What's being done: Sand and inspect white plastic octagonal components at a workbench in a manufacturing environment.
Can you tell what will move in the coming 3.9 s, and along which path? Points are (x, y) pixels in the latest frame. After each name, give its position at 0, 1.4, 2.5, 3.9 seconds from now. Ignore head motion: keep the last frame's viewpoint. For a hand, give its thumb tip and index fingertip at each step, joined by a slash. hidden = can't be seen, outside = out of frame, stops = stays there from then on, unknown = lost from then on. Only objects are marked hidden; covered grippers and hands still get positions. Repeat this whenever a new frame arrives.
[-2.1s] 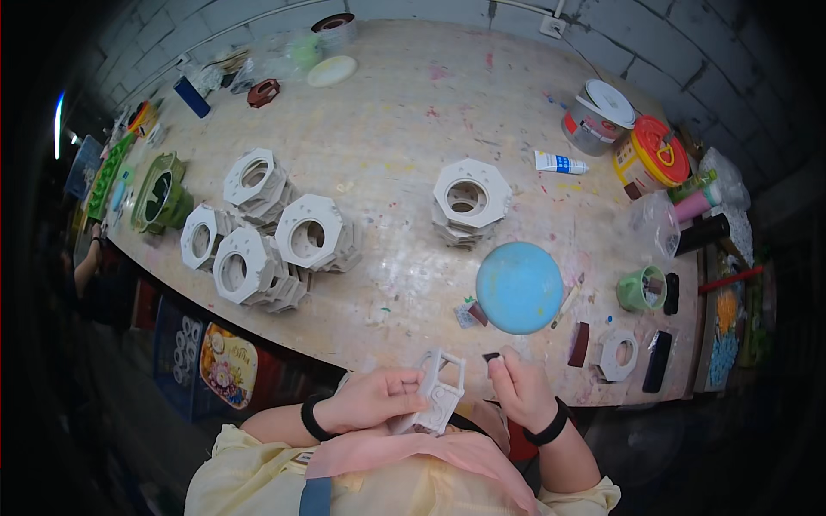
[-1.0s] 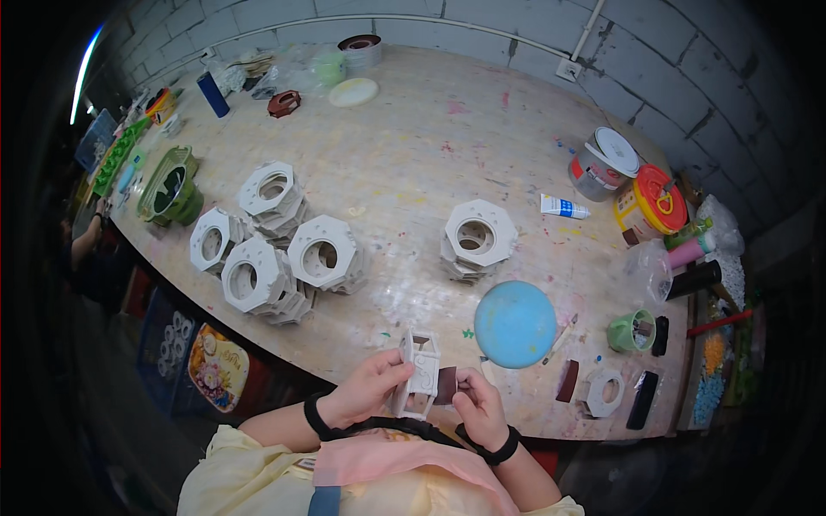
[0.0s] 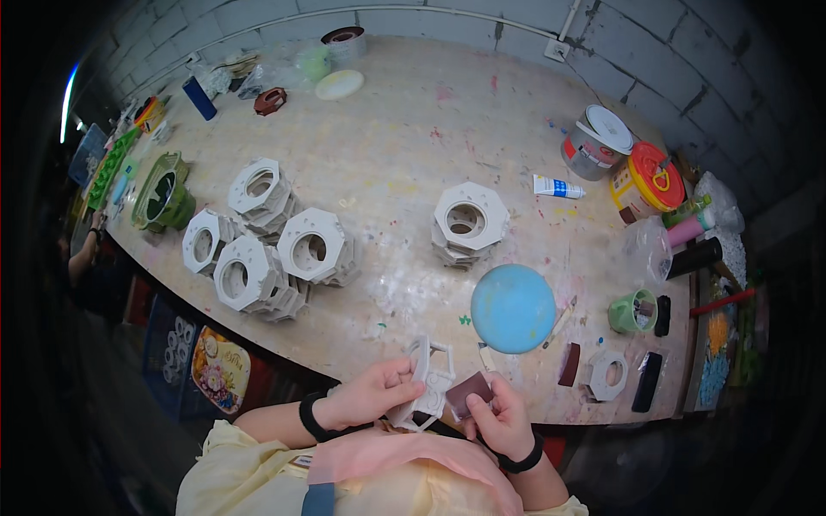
white octagonal plastic frame: (425, 384) (429, 397) (431, 398) (259, 498)
brown sandpaper square: (469, 395) (464, 409) (487, 385) (204, 380)
left hand: (422, 384)/(434, 383) (423, 406)/(437, 397) (427, 406)/(439, 400) (246, 494)/(250, 487)
right hand: (470, 398)/(467, 388) (458, 407)/(463, 395) (474, 386)/(485, 373) (195, 396)/(180, 364)

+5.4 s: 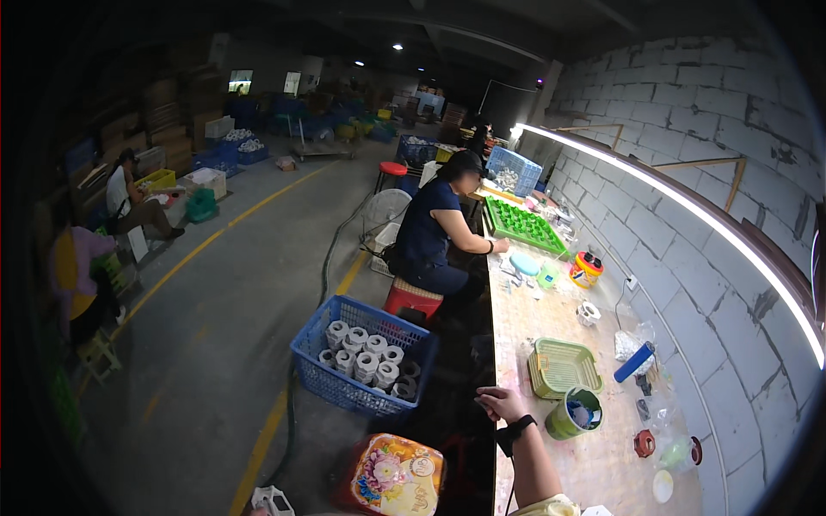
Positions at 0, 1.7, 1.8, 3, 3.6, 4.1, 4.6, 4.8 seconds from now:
white octagonal plastic frame: (271, 503) (249, 510) (248, 506) outside outside outside outside outside
brown sandpaper square: (488, 406) hidden hidden hidden hidden hidden (380, 410) outside
left hand: (262, 506)/(269, 508) (244, 514)/(249, 511) (247, 511)/(252, 508) outside outside outside outside outside
right hand: (482, 395)/(477, 389) (489, 307)/(495, 293) (477, 317)/(482, 305) (439, 357)/(435, 353) (388, 373)/(384, 365) (394, 382)/(390, 370) (385, 424)/(381, 406) outside

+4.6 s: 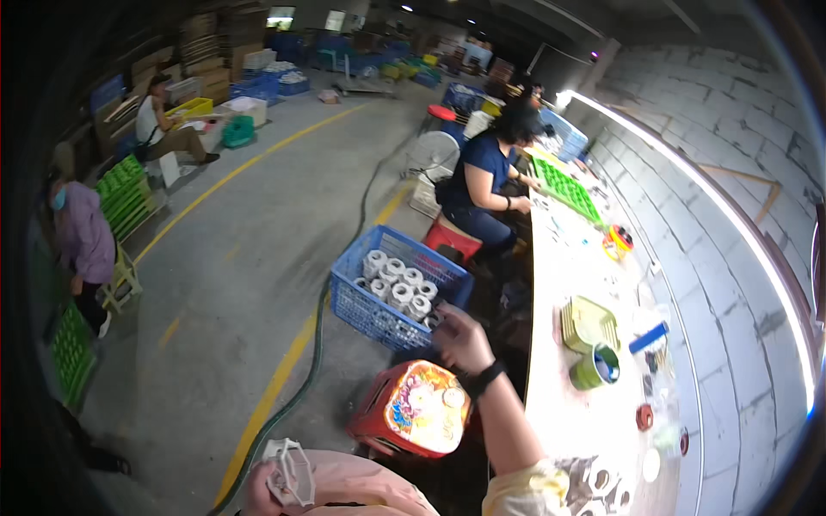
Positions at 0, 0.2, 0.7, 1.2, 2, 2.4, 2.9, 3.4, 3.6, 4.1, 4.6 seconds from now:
white octagonal plastic frame: (289, 472) (330, 476) outside outside outside outside hidden hidden hidden hidden hidden
brown sandpaper square: (443, 322) (432, 445) outside outside hidden hidden hidden hidden hidden hidden hidden
left hand: (274, 463)/(288, 460) (324, 472)/(333, 470) (389, 515)/(397, 513) outside outside outside unknown
right hand: (446, 337)/(444, 319) (422, 450)/(422, 434) outside outside outside outside outside/(333, 512) (348, 491)/(341, 489) (349, 508)/(336, 507) outside outside

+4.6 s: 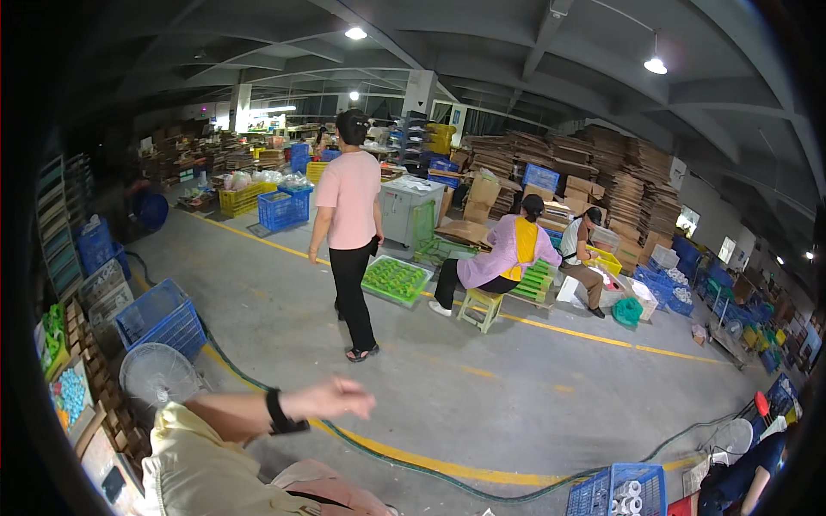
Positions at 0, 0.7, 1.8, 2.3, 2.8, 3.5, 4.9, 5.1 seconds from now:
left hand: (366, 404)/(367, 411) (420, 506)/(428, 506) outside unknown

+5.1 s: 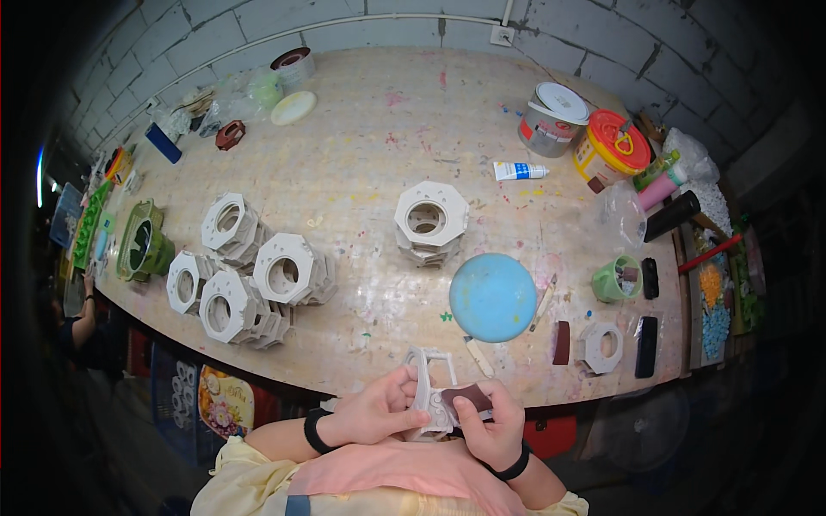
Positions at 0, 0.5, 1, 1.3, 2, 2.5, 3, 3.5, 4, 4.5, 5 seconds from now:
brown sandpaper square: (467, 400) (481, 394) (458, 407) (487, 393) (481, 395) (457, 419) (486, 386) (463, 399) (493, 380) (464, 397) (470, 404)
left hand: (428, 414)/(437, 378) (427, 417)/(438, 381) (429, 413)/(437, 376) (428, 416)/(439, 379) (427, 422)/(439, 388) (421, 411)/(433, 376) (418, 406)/(431, 378) (425, 418)/(436, 383) (424, 420)/(435, 387) (423, 435)/(424, 403) (427, 438)/(431, 410)
right hand: (455, 403)/(460, 398) (471, 392)/(480, 388) (447, 408)/(453, 401) (470, 395)/(476, 389) (466, 399)/(472, 392) (455, 418)/(459, 406) (477, 388)/(486, 378) (450, 408)/(458, 394) (484, 379)/(498, 361) (464, 396)/(459, 394) (449, 410)/(450, 404)

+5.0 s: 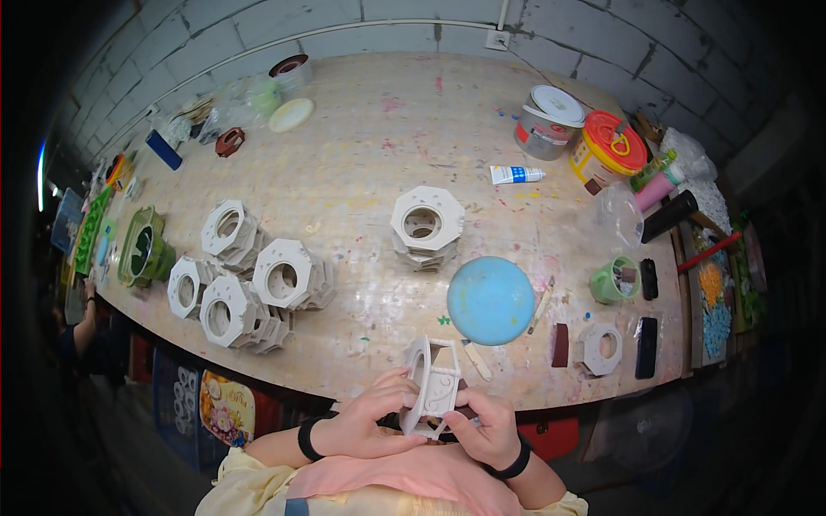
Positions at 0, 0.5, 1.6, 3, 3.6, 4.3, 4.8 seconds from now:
white octagonal plastic frame: (432, 390) (428, 383) (433, 383) (416, 415) (420, 422) stops
brown sandpaper square: (466, 406) (450, 413) (468, 412) (483, 388) (472, 392) stops
left hand: (424, 440)/(427, 412) (413, 409)/(422, 385) (417, 440)/(422, 422) (417, 437)/(449, 368) (429, 441)/(452, 380) stops
right hand: (445, 412)/(446, 406) (426, 431)/(436, 420) (444, 411)/(446, 409) (475, 390)/(484, 359) (463, 393)/(469, 378) stops

